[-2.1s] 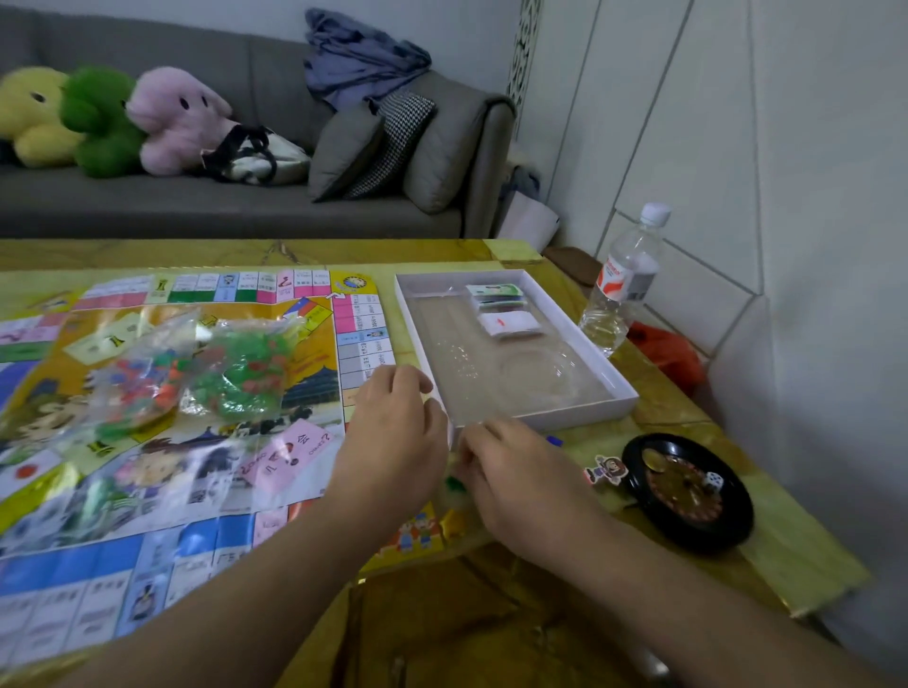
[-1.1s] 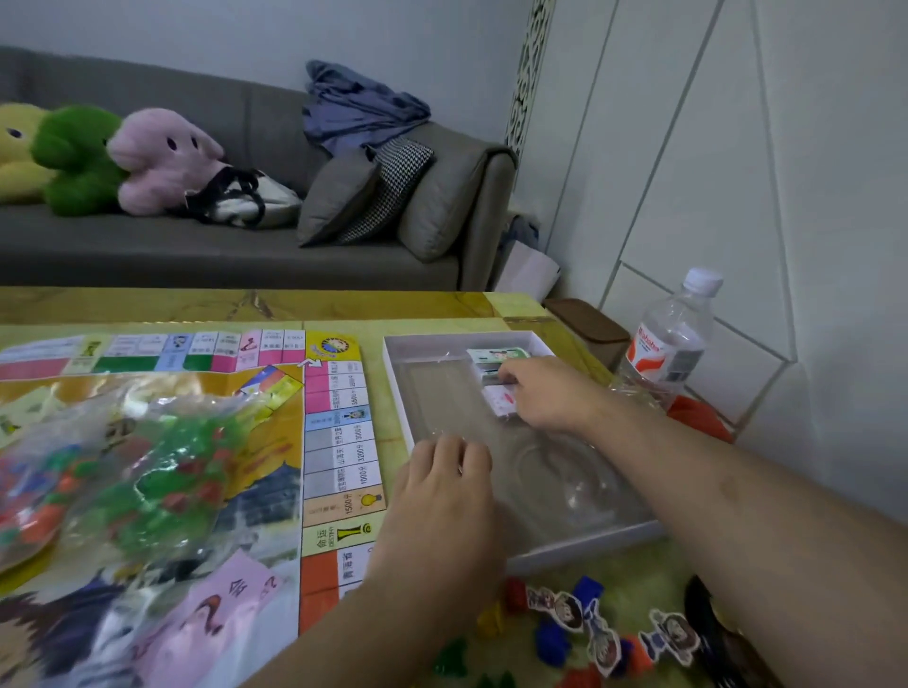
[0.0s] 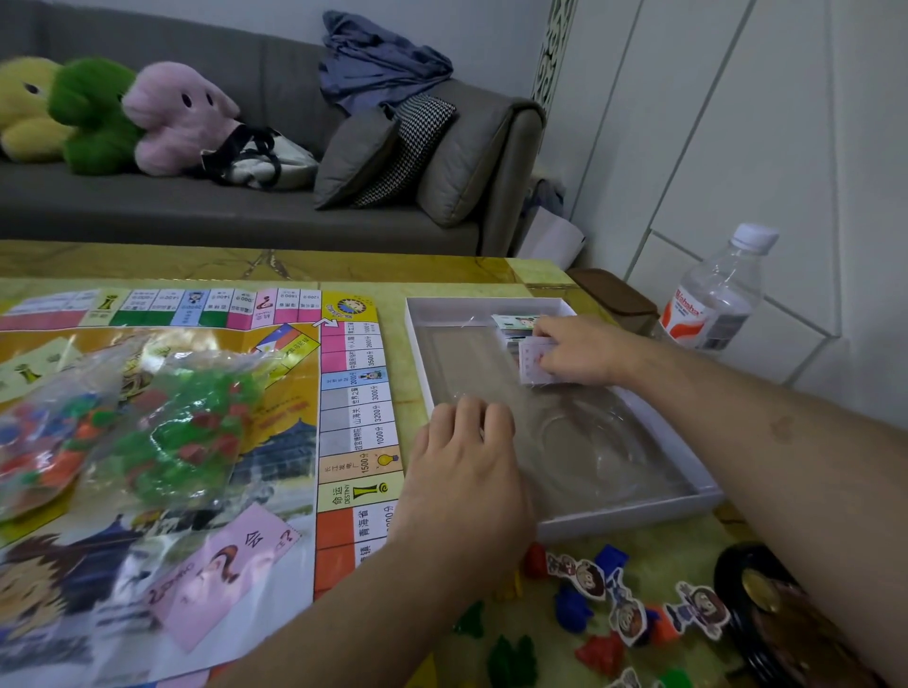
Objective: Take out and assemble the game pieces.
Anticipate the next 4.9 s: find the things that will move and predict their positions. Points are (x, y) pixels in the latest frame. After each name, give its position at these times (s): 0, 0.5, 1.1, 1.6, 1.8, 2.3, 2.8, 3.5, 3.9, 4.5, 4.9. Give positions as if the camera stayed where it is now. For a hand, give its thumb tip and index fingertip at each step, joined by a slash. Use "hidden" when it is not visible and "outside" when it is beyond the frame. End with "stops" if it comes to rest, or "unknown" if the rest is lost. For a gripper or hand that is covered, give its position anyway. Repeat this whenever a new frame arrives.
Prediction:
white card deck: (536, 362) (535, 362) (541, 365) (551, 331) (471, 409) (219, 557) (89, 563) (36, 603) (10, 623) stops
left hand: (511, 458)/(517, 423) (515, 459)/(518, 419) (514, 465)/(516, 426) (516, 397)/(508, 403) (472, 374)/(493, 403) (144, 679)/outside outside outside (470, 463)/(495, 431) (527, 435)/(521, 405) (524, 432)/(519, 408)
right hand: (547, 356)/(542, 356) (548, 356)/(535, 354) (548, 355)/(540, 357) (541, 332)/(534, 316) (468, 406)/(442, 384) outside outside (246, 608)/(176, 645) (540, 352)/(526, 349) (539, 345)/(520, 320) (536, 349)/(521, 334)

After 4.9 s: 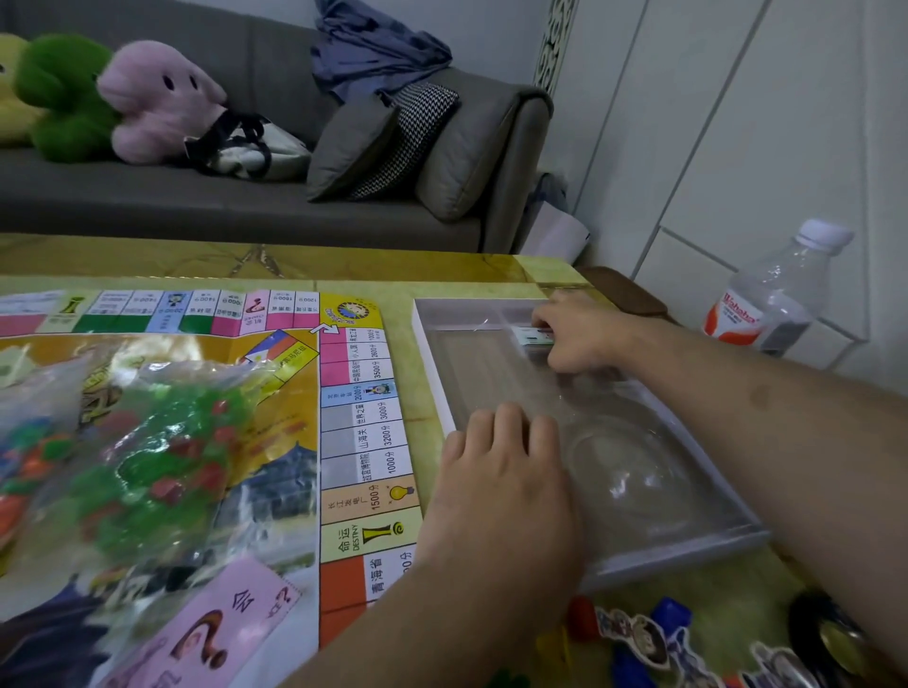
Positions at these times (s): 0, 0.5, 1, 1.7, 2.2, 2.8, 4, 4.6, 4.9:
green play money stack: (536, 339) (532, 337) (534, 339) (557, 311) (366, 536) outside outside outside outside
left hand: (566, 462)/(556, 432) (572, 467)/(557, 435) (567, 464)/(555, 433) (569, 479)/(555, 431) outside/(451, 621) outside outside outside unknown
right hand: (558, 356)/(540, 340) (551, 367)/(537, 337) (555, 368)/(545, 347) (519, 325)/(546, 307) outside/(319, 554) unknown

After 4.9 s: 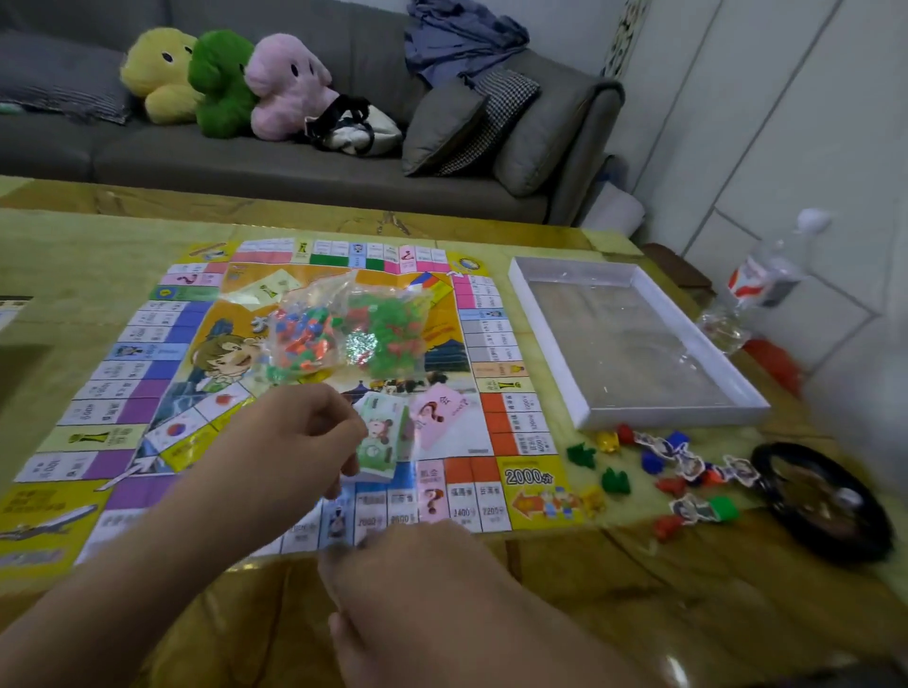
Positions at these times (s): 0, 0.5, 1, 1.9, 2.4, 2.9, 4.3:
character standee with green base: (704, 509) (704, 509) (704, 509) (736, 482) (673, 481) (723, 444) (722, 433)
character standee with orange base: (731, 472) (731, 472) (731, 472) (731, 472) (738, 468) (768, 475) (761, 430)

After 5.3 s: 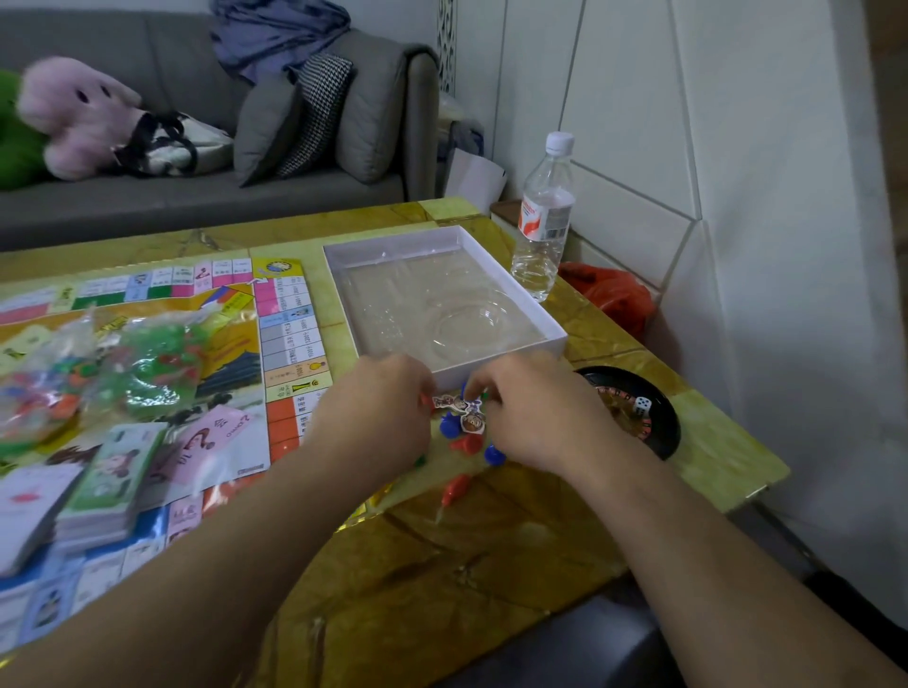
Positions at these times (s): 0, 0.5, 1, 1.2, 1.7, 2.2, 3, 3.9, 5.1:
character standee with red base: (447, 404) (455, 412) (470, 380) (473, 371) (447, 341) (407, 318) (435, 369) stops
character standee with blue base: (474, 416) (472, 414) (470, 412) (474, 405) (490, 360) (446, 348) (454, 374) stops
blue plastic token: (451, 426) (451, 426) (451, 426) (451, 426) (451, 426) (451, 426) (451, 426) (418, 407) (426, 412)
blue plastic token: (494, 454) (494, 454) (494, 454) (494, 454) (494, 454) (494, 454) (494, 454) (464, 424) (456, 422)
left hand: (417, 395)/(437, 389) (423, 412)/(429, 386) (441, 386)/(446, 372) (457, 379)/(461, 364) (435, 347)/(438, 338) (409, 328)/(410, 331) (423, 376)/(434, 358) (416, 413)/(441, 397) (383, 403)/(393, 410)
right hand: (493, 405)/(464, 391) (474, 430)/(473, 418) (480, 430)/(497, 413) (493, 423)/(503, 418) (502, 387)/(514, 394) (464, 341)/(453, 349) (482, 372)/(459, 338) (479, 420)/(455, 410) (462, 442)/(469, 447)

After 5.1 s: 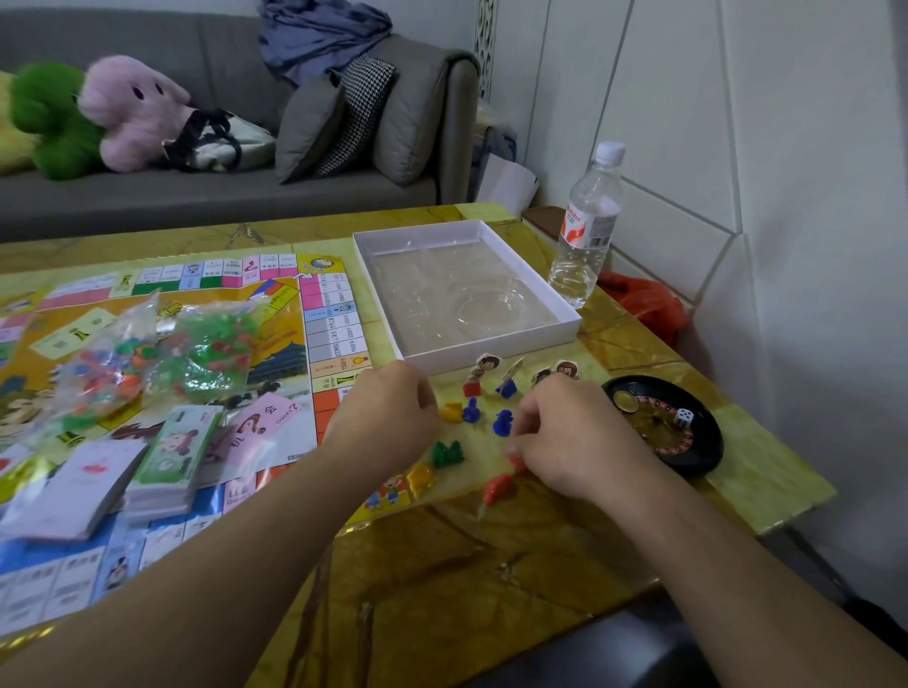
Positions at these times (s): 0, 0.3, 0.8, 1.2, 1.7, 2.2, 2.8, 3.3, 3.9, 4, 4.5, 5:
red plastic token: (497, 489) (497, 489) (478, 428) (490, 421) (494, 450) stops
green plastic token: (417, 438) (417, 438) (417, 438) (417, 438) (417, 438) (417, 438) (413, 405) (410, 416) hidden hidden hidden hidden
green plastic token: (447, 454) (447, 454) (447, 454) (447, 454) (447, 454) (447, 454) (442, 432) (421, 424) stops
yellow plastic token: (451, 411) (451, 411) (451, 411) (451, 411) (451, 411) (451, 411) hidden hidden hidden (442, 394) (459, 471) (448, 474)
yellow plastic token: (420, 477) (420, 477) (420, 477) (420, 477) (420, 477) (420, 477) (420, 477) (420, 477) (423, 469) (424, 468) (427, 462) (426, 457)
left hand: (427, 400)/(437, 407) (483, 421)/(477, 422) (494, 433)/(501, 419) (492, 401)/(492, 403) (445, 389)/(454, 399) (406, 415)/(412, 404) (410, 408)/(423, 401) (411, 408)/(416, 402) (432, 472)/(421, 469) (431, 466)/(428, 459) (420, 442)/(433, 435) (405, 448)/(424, 435)
right hand: (504, 442)/(511, 448) (518, 423)/(532, 429) (511, 457)/(517, 442) (523, 429)/(527, 423) (491, 432)/(505, 432) (454, 437)/(445, 416) (438, 425)/(432, 416) (429, 416)/(428, 393) (448, 399)/(447, 400) (450, 382)/(449, 391) (461, 450)/(445, 454) (458, 466)/(444, 452)

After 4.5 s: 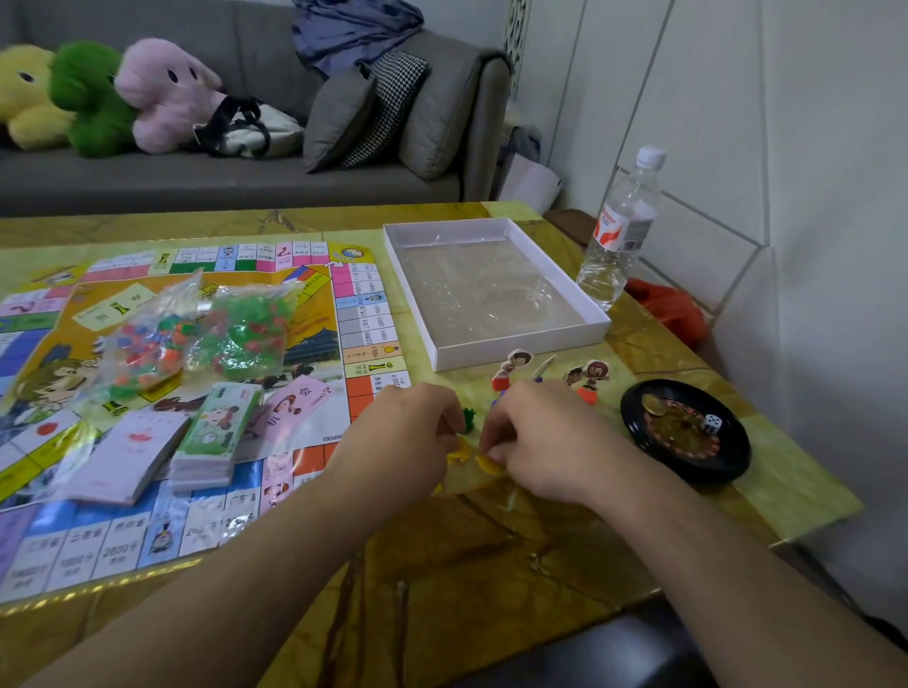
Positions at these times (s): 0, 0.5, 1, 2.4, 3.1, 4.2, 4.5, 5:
black toy roulette wheel: (685, 430) (685, 430) (685, 430) (675, 426) (640, 452) (605, 454) stops
left hand: (452, 431)/(465, 425) (439, 435)/(456, 425) (426, 407)/(443, 402) (492, 367)/(489, 353) (512, 415)/(525, 407) (463, 428)/(462, 442) (336, 446)/(335, 461) (98, 424)/(100, 441)
right hand: (494, 441)/(477, 444) (491, 456)/(478, 442) (545, 386)/(530, 392) (685, 410)/(667, 407) (616, 436)/(612, 445) (570, 398)/(573, 431) (385, 449)/(395, 479) (179, 502)/(209, 395)

